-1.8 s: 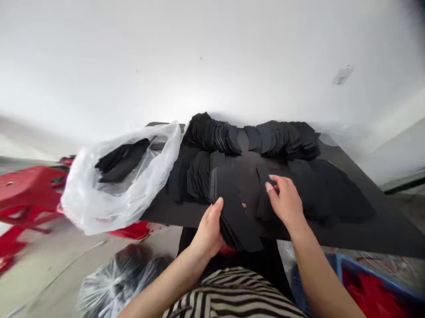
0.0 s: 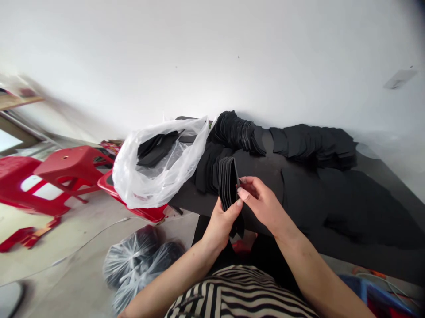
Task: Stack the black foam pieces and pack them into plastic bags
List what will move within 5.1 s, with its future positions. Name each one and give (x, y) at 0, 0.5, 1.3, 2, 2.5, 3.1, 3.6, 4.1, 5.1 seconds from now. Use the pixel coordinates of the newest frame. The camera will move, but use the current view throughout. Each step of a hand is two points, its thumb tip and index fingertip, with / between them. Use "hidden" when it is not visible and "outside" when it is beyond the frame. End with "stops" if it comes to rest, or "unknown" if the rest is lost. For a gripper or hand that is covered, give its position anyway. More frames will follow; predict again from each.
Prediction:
stack of black foam pieces: (229, 187) (255, 186) (253, 198) (229, 199) (222, 192) (241, 197) (252, 202) (241, 200) (226, 190)
left hand: (240, 201)/(237, 193) (267, 207)/(257, 194) (244, 190)/(264, 198) (222, 190)/(241, 193) (221, 191)/(232, 193) (235, 193)/(245, 196) (243, 190)/(263, 201) (234, 197)/(242, 194) (225, 194)/(235, 195)
right hand: (241, 190)/(240, 182) (270, 193)/(266, 185) (273, 191)/(271, 179) (249, 172)/(250, 172) (234, 179)/(235, 170) (258, 189)/(257, 190) (306, 187)/(306, 184) (249, 198)/(249, 195) (237, 190)/(239, 178)

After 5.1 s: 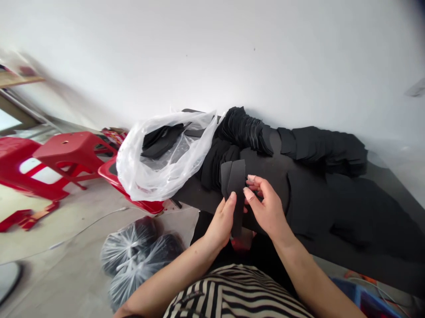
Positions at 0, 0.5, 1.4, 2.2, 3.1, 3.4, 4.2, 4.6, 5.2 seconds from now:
stack of black foam pieces: (234, 188) (248, 190) (250, 197) (258, 200) (243, 191) (224, 189) (224, 180) (268, 189) hidden
row of overlapping black foam pieces: (355, 216) (355, 216) (355, 216) (355, 216) (355, 216) (355, 216) (355, 216) (355, 216) (348, 206)
left hand: (235, 192)/(243, 195) (245, 196)/(251, 197) (252, 202)/(256, 198) (255, 196)/(257, 193) (243, 182)/(248, 183) (218, 175)/(235, 180) (221, 180)/(241, 185) (274, 223)/(260, 190) (305, 207)/(296, 187)
right hand: (247, 189)/(249, 177) (259, 200)/(259, 186) (257, 210)/(263, 192) (305, 189)/(312, 180) (259, 190)/(260, 185) (253, 166)/(257, 162) (248, 180)/(247, 176) (276, 197)/(273, 196) (339, 213)/(338, 206)

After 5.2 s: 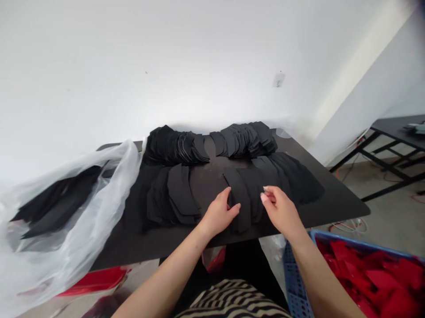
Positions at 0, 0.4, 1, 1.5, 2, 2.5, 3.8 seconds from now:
row of overlapping black foam pieces: (272, 184) (271, 184) (281, 177) (278, 178) (278, 180) (278, 178) (281, 183)
left hand: (238, 205)/(230, 188) (244, 202)/(236, 184) (266, 186)/(261, 175) (269, 185)/(262, 173) (269, 184)/(263, 173) (271, 180)/(265, 171) (260, 176)/(256, 167)
right hand: (262, 197)/(262, 190) (254, 208)/(256, 199) (274, 199)/(274, 192) (293, 174)/(290, 170) (273, 159)/(272, 155) (278, 157)/(276, 155) (269, 168)/(268, 164)

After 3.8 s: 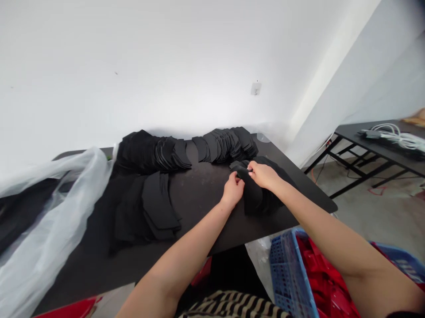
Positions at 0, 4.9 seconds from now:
left hand: (241, 182)/(238, 173) (34, 231)/(34, 224)

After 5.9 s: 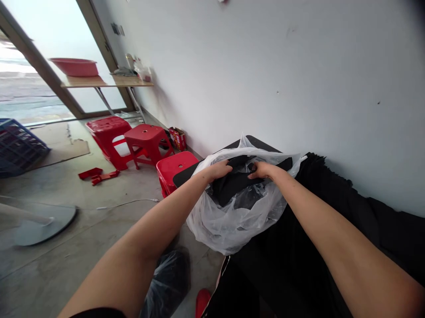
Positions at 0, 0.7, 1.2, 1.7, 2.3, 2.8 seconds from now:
thick stack of curved black foam pieces: (227, 175) (229, 177) (231, 176) (218, 173) (195, 209) (193, 224)
small bunch of black foam strips: (239, 184) (249, 186) (244, 187) (239, 188) (234, 190) (256, 179)
left hand: (231, 170)/(233, 166) (235, 171)/(240, 174) (239, 171)/(245, 169) (219, 166)/(234, 168) (194, 201)/(213, 195) (192, 214)/(210, 204)
right hand: (248, 179)/(250, 171) (261, 182)/(260, 177) (252, 190)/(248, 184) unknown

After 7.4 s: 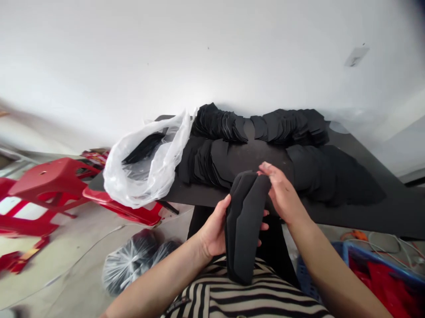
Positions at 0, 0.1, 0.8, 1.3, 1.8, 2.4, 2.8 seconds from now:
thick stack of curved black foam pieces: (244, 225) (244, 225) (232, 190) (233, 177) (246, 189) (245, 187) (238, 180)
black foam piece: hidden hidden hidden hidden (265, 184) (297, 165) (290, 159)
left hand: (229, 196)/(263, 210) (231, 196)/(263, 211) (229, 187)/(241, 187) (237, 186)/(238, 179) (245, 183)/(249, 181) (236, 174)/(257, 183) (236, 179)/(241, 177)
right hand: (273, 176)/(264, 166) (267, 177)/(257, 169) (240, 198)/(245, 179) (243, 198)/(245, 183) (271, 189)/(271, 174) (303, 161)/(304, 155) (251, 181)/(251, 166)

